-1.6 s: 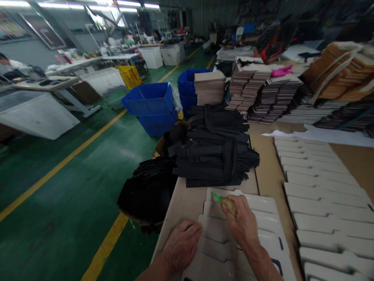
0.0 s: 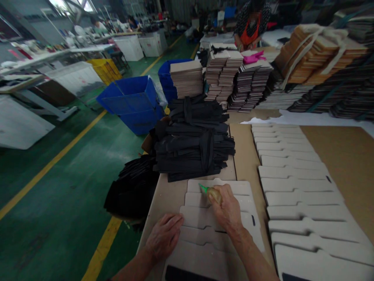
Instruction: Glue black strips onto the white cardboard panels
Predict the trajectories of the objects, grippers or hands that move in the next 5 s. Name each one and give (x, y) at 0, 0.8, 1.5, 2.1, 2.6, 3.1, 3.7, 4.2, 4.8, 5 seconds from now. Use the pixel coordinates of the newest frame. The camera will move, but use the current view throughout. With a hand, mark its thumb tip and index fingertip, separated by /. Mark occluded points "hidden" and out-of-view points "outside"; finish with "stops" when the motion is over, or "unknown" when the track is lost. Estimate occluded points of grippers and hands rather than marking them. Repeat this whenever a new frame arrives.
glue bottle with green nozzle: (214, 196) (246, 201) outside outside outside outside outside outside outside outside
left hand: (176, 230)/(185, 220) (175, 229)/(184, 219) (177, 227)/(181, 216) (208, 247)/(209, 241) outside/(291, 278) outside/(288, 277) outside/(277, 270) (271, 280)/(277, 269) outside/(285, 269) outside/(287, 271)
right hand: (213, 194)/(213, 190) (243, 200)/(245, 195) outside outside outside outside outside outside outside outside

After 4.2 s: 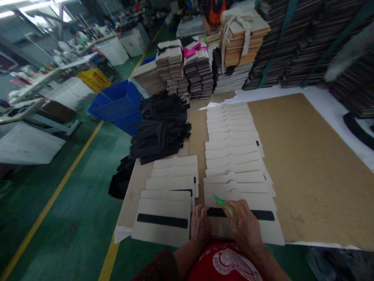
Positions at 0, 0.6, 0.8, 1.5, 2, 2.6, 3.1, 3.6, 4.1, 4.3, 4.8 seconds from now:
glue bottle with green nozzle: (229, 209) (234, 214) (241, 214) (256, 212) (261, 212) (264, 210) (280, 212) (292, 212) (282, 214) (285, 209) (280, 200)
left hand: (203, 216)/(208, 209) (206, 215)/(212, 208) (206, 215)/(212, 208) (212, 214)/(212, 208) (212, 214)/(211, 204) (212, 213)/(211, 205) (212, 213)/(212, 205) (210, 213)/(211, 204) stops
right hand: (229, 211)/(228, 206) (231, 215)/(233, 209) (237, 215)/(239, 209) (255, 211)/(253, 206) (256, 210)/(254, 205) (263, 211)/(261, 206) (277, 212)/(276, 205) (288, 213)/(290, 206) (281, 215)/(282, 209) (283, 209)/(286, 203) (279, 200)/(282, 194)

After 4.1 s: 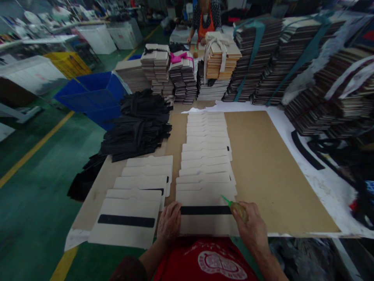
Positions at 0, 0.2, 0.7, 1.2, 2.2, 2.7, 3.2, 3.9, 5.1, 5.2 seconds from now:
glue bottle with green nozzle: (238, 210) (241, 206) (238, 198) (241, 198) (218, 193) (209, 193) (196, 193) (212, 192) (199, 187) (197, 186)
right hand: (237, 211)/(239, 206) (239, 205)/(243, 201) (237, 198)/(240, 193) (236, 197)/(241, 193) (216, 194)/(218, 190) (206, 192)/(208, 189) (194, 193)/(195, 189) (208, 192)/(211, 187) (196, 185)/(197, 182) (196, 185)/(197, 182)

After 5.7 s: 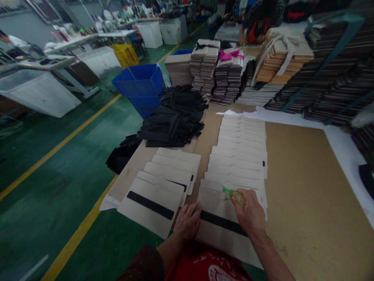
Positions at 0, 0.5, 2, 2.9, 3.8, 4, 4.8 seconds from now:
glue bottle with green nozzle: (237, 197) (239, 197) (271, 211) (275, 211) (280, 196) (271, 193) (261, 190)
right hand: (233, 196)/(235, 193) (240, 197)/(241, 193) (268, 207)/(270, 205) (270, 208)/(273, 206) (276, 194)/(277, 191) (271, 193)/(271, 189) (258, 188)/(259, 185)

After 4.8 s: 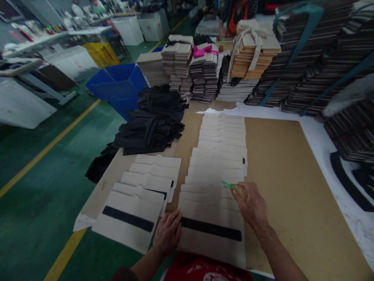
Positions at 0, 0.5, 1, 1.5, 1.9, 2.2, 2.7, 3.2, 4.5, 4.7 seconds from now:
glue bottle with green nozzle: (238, 191) (224, 189) (208, 188) (202, 189) (199, 186) (216, 180) (202, 176) (206, 177) (228, 180) (224, 181)
left hand: (177, 223)/(182, 214) (177, 225)/(183, 215) (178, 226)/(183, 215) (178, 226)/(183, 216) (179, 227)/(183, 216) (181, 200)/(186, 196) (185, 180)/(192, 175) stops
right hand: (234, 190)/(237, 186) (220, 188)/(224, 184) (206, 187)/(209, 184) (198, 187)/(201, 183) (196, 186)/(198, 181) (211, 179)/(216, 175) (201, 176)/(202, 172) (203, 175)/(204, 173) (226, 178)/(227, 176) (226, 179)/(227, 177)

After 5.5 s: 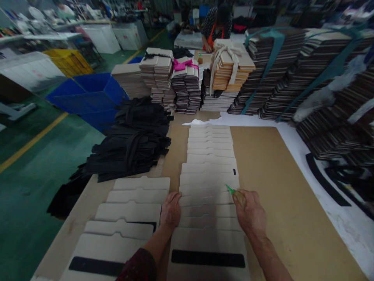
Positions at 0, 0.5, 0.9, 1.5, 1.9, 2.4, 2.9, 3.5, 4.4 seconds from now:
glue bottle with green nozzle: (239, 197) (233, 200) (222, 199) (244, 187) (243, 187) (228, 186) (215, 185) (199, 185) (194, 184)
right hand: (237, 197)/(239, 193) (231, 198)/(233, 194) (220, 198)/(221, 195) (241, 185)/(247, 183) (239, 185)/(243, 182) (226, 184)/(228, 182) (213, 183)/(215, 181) (197, 184)/(199, 180) (194, 184)/(194, 181)

